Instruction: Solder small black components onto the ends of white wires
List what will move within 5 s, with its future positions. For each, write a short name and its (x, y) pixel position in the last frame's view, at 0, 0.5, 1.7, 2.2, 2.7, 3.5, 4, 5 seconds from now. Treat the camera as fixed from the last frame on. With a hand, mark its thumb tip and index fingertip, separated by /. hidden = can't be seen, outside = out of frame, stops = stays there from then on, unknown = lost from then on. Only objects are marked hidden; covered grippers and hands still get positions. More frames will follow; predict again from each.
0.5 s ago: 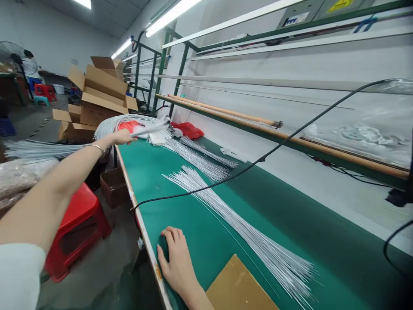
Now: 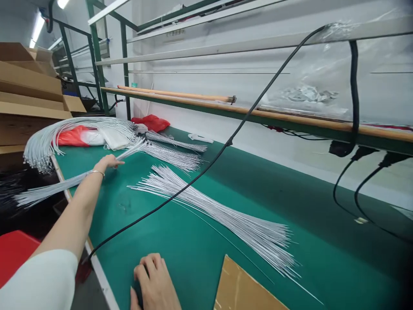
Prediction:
bundle of white wires with black ends: (87, 175) (79, 178) hidden hidden hidden hidden hidden hidden

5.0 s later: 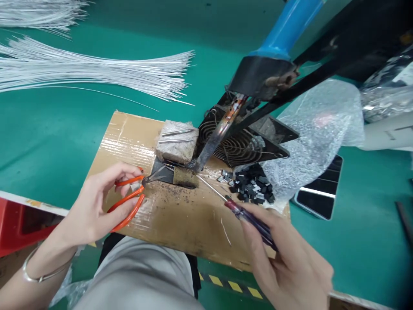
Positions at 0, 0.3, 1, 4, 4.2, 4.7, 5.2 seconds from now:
orange-handled scissors: (134, 191) (129, 191) (145, 189) (154, 177) (153, 185) (142, 202) (131, 188)
screwdriver with dark handle: (235, 208) (225, 209) (196, 216) (256, 187) (253, 189) (222, 187) (216, 185)
brown rectangular block: (185, 177) (185, 177) (182, 177) hidden hidden (336, 250) (336, 250)
silver metal pin: hidden hidden hidden hidden hidden (177, 185) (167, 170)
left hand: (135, 196)/(141, 180) (135, 193)/(135, 179) (165, 181)/(142, 177) (165, 183)/(158, 178) (163, 192)/(155, 185) (152, 205)/(143, 198) (133, 193)/(131, 186)
right hand: (242, 219)/(234, 206) (228, 219)/(225, 204) (195, 176)/(199, 174) (237, 182)/(260, 196) (235, 178)/(248, 187) (214, 181)/(228, 190) (206, 179)/(222, 192)

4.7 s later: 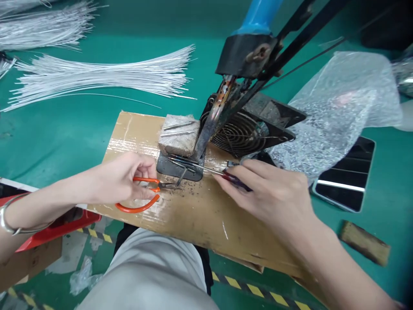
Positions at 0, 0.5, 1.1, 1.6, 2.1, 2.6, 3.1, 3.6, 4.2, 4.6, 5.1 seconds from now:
orange-handled scissors: (147, 191) (137, 179) (137, 172) (146, 164) (147, 161) (149, 165) (133, 162) (126, 160) stops
screwdriver with dark handle: (227, 177) (220, 175) (209, 178) (220, 173) (253, 187) (229, 186) (249, 213) (282, 245) (188, 246) (244, 213) (230, 205)
silver metal pin: (181, 177) (171, 163) (161, 189) stops
bluish metal pin: (183, 166) (183, 166) (181, 171) (175, 187) stops
dark metal pin: hidden hidden hidden (183, 159) (198, 170) (199, 171) (191, 189) stops
shiny pointed metal rods: (178, 126) (178, 126) (178, 126) (178, 126) (178, 126) (178, 126) (178, 126) (173, 128) (167, 241) (210, 203) (204, 195)
left hand: (157, 195)/(148, 188) (140, 185)/(137, 178) (140, 174)/(135, 172) (141, 165)/(141, 167) (142, 161)/(142, 162) (147, 165)/(146, 166) (133, 163)/(135, 163) (160, 134)/(157, 137) (159, 224)/(164, 231) (183, 210)/(183, 210) (188, 212)/(188, 211)
right hand: (219, 172)/(234, 181) (210, 171)/(228, 183) (204, 174)/(217, 184) (214, 167)/(228, 179) (240, 181)/(263, 198) (231, 183)/(228, 184) (235, 206)/(240, 211) (261, 235)/(266, 253) (173, 236)/(163, 238) (205, 200)/(202, 202) (202, 190)/(199, 193)

